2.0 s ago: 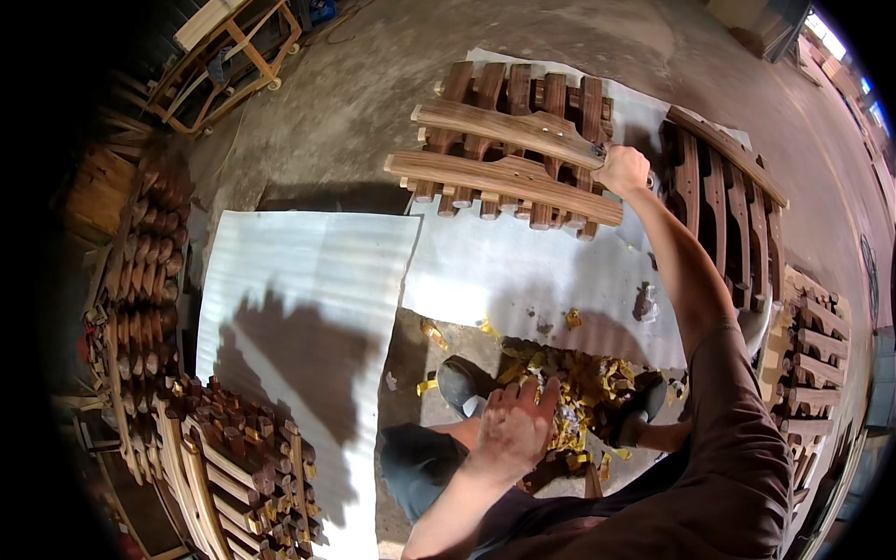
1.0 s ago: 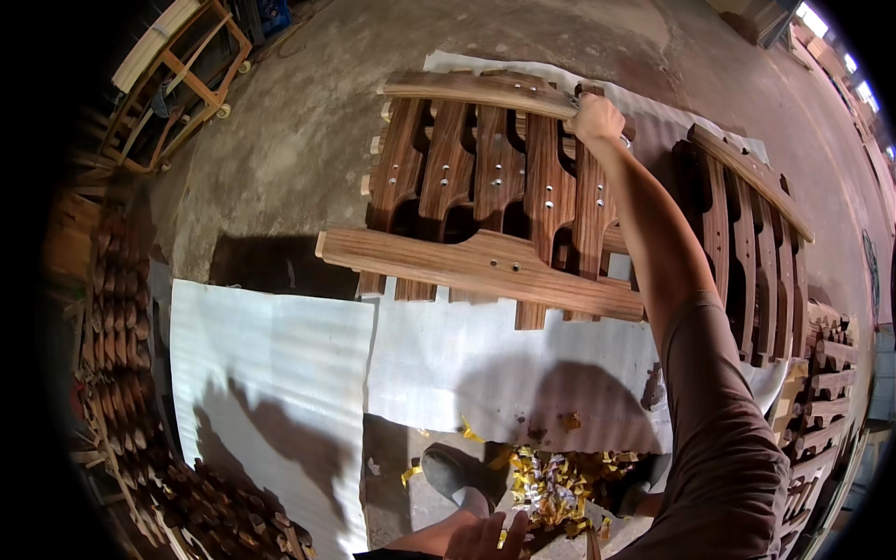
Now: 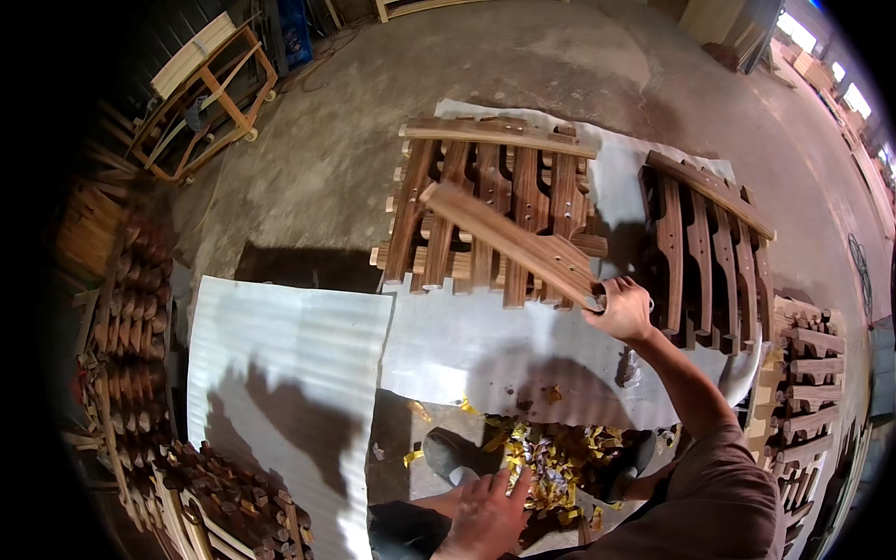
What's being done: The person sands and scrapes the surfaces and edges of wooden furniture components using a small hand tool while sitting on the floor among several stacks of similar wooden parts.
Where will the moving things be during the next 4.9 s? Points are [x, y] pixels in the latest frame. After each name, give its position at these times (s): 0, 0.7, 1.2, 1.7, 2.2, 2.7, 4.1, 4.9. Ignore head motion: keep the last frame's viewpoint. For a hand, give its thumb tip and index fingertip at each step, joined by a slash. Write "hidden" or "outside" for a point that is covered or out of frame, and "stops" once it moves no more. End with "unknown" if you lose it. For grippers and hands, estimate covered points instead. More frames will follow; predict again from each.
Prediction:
shaped wooden rail: [524, 246] [573, 212] [486, 175] [491, 152] [506, 141] stops
shaped wooden rail: [193, 526] [193, 526] [193, 526] [193, 526] [193, 526] outside [458, 527] [435, 526]
small metal utility knife: [598, 294] [623, 266] [542, 192] hidden hidden hidden [612, 539] [614, 477]
left hand: [529, 515]/[530, 470] [522, 513]/[525, 470] [528, 508]/[517, 462] [528, 471]/[529, 445] [465, 521]/[428, 497] [221, 541]/[195, 526] [481, 533]/[504, 493] [470, 503]/[485, 477]
right hand: [588, 304]/[603, 285] [615, 276]/[632, 263] [541, 205]/[551, 184] [555, 169]/[562, 159] [594, 398]/[596, 393] [635, 396]/[628, 381] [580, 532]/[586, 533] [584, 484]/[583, 484]

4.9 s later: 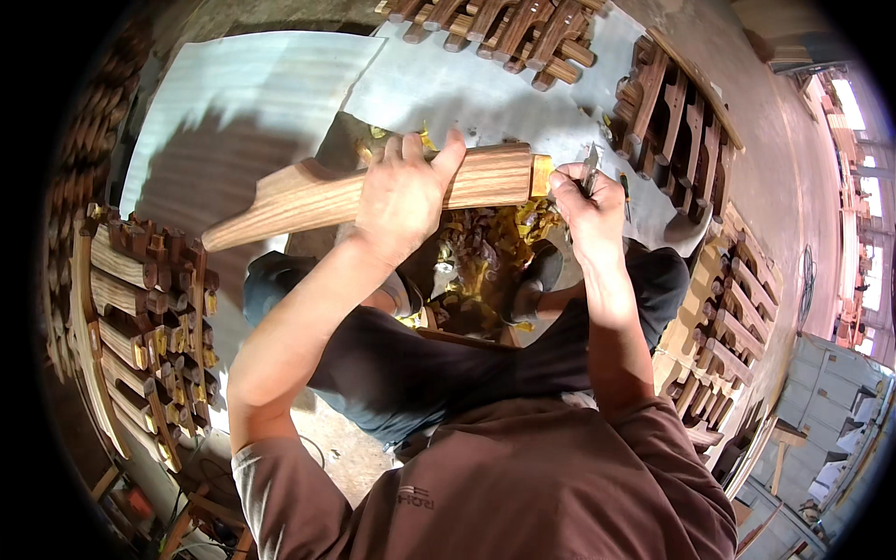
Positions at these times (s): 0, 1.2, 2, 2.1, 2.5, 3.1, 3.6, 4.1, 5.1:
shaped wooden rail: [375, 193] [374, 195] [404, 189] [405, 190] [401, 171] [336, 87] [357, 147] [366, 176] [384, 140]
small metal utility knife: [588, 175] [581, 201] [585, 222] [611, 208] [618, 184] [558, 226] [584, 203] [484, 234] [534, 232]
left hand: [424, 176]/[455, 130] [425, 188]/[456, 144] [437, 219]/[485, 158] [442, 215]/[488, 158] [440, 163]/[462, 120] [359, 96]/[339, 40] [198, 108]/[251, 37] [216, 88]/[286, 38] [234, 81]/[274, 58]
right hand: [555, 176]/[553, 178] [611, 220]/[611, 216] [586, 225]/[578, 208] [588, 201]/[585, 189] [585, 188]/[584, 187] [568, 227]/[557, 214] [544, 193]/[539, 172] [497, 230]/[459, 218] [510, 248]/[538, 208]

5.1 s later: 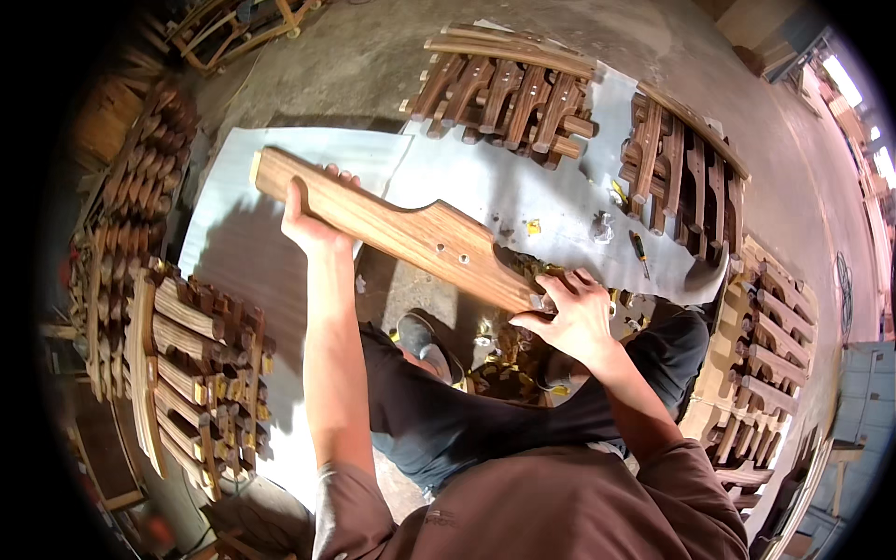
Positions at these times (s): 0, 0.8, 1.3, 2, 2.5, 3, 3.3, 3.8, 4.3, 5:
shaped wooden rail: [413, 234] [484, 125] [497, 79] [504, 72] stops
shaped wooden rail: [144, 371] [144, 371] [144, 371] [144, 371] [144, 371] [161, 392] [165, 370] [188, 294] [476, 236] [484, 232]
small metal utility knife: [543, 301] [568, 165] [557, 106] [567, 192] [571, 274] [554, 273] [540, 272] [512, 271] [539, 241] [536, 221]
left hand: [289, 182]/[319, 165] [455, 258]/[452, 223] [450, 278]/[445, 243] [457, 249]/[450, 230] [189, 325]/[165, 305] [165, 396]/[159, 394] [161, 402]/[150, 391] [203, 334]/[195, 297] [484, 285]/[481, 238] [493, 280]/[480, 237]
right hand: [524, 317]/[544, 280] [563, 177]/[575, 154] [549, 118]/[561, 102] [565, 242]/[566, 243] [563, 284]/[575, 287] [551, 305]/[555, 309] [533, 320]/[542, 327] [491, 284]/[489, 276] [513, 234]/[516, 211] [523, 221]/[526, 214]

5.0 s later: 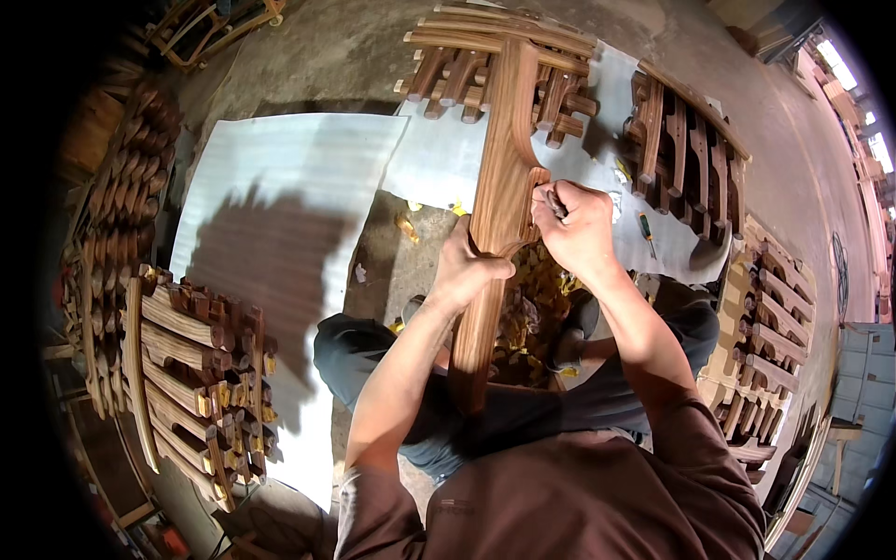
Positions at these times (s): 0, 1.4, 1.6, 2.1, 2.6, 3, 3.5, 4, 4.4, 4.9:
shaped wooden rail: [497, 217] [406, 209] [394, 212] [372, 199] [374, 207] [369, 207] [394, 214] [376, 206] [365, 214] [364, 217]
small metal utility knife: [554, 204] [571, 263] [558, 262] [560, 265] [526, 264] [517, 272] [524, 322] [557, 256] [536, 270] [535, 273]
left hand: [507, 266]/[490, 221] [410, 179]/[414, 180] [406, 186]/[412, 184] [393, 185]/[398, 181] [394, 191]/[402, 185] [368, 195]/[384, 171] [386, 203]/[400, 181] [382, 209]/[380, 156] [366, 220]/[365, 161] [363, 230]/[366, 159]
right hand: [541, 205]/[543, 198] [520, 271]/[530, 246] [513, 267]/[518, 254] [521, 264]/[518, 261] [494, 263]/[496, 264] [489, 275]/[492, 276] [511, 291]/[509, 288] [525, 256]/[526, 255] [502, 275]/[506, 275] [506, 278]/[508, 277]

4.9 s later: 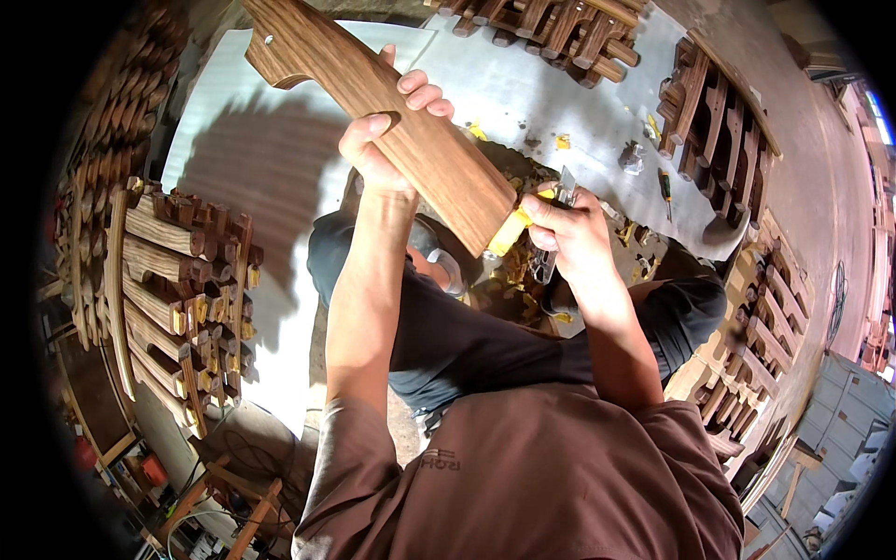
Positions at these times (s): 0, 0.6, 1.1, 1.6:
shaped wooden rail: [378, 109] [353, 116] [359, 120] [343, 116]
small metal utility knife: [560, 200] [540, 253] [520, 242] [597, 208]
left hand: [375, 122]/[391, 49] [342, 141]/[373, 39] [354, 145]/[375, 44] [323, 138]/[345, 39]
right hand: [527, 199]/[529, 200] [541, 262]/[561, 258] [519, 249]/[532, 238] [546, 227]/[552, 205]

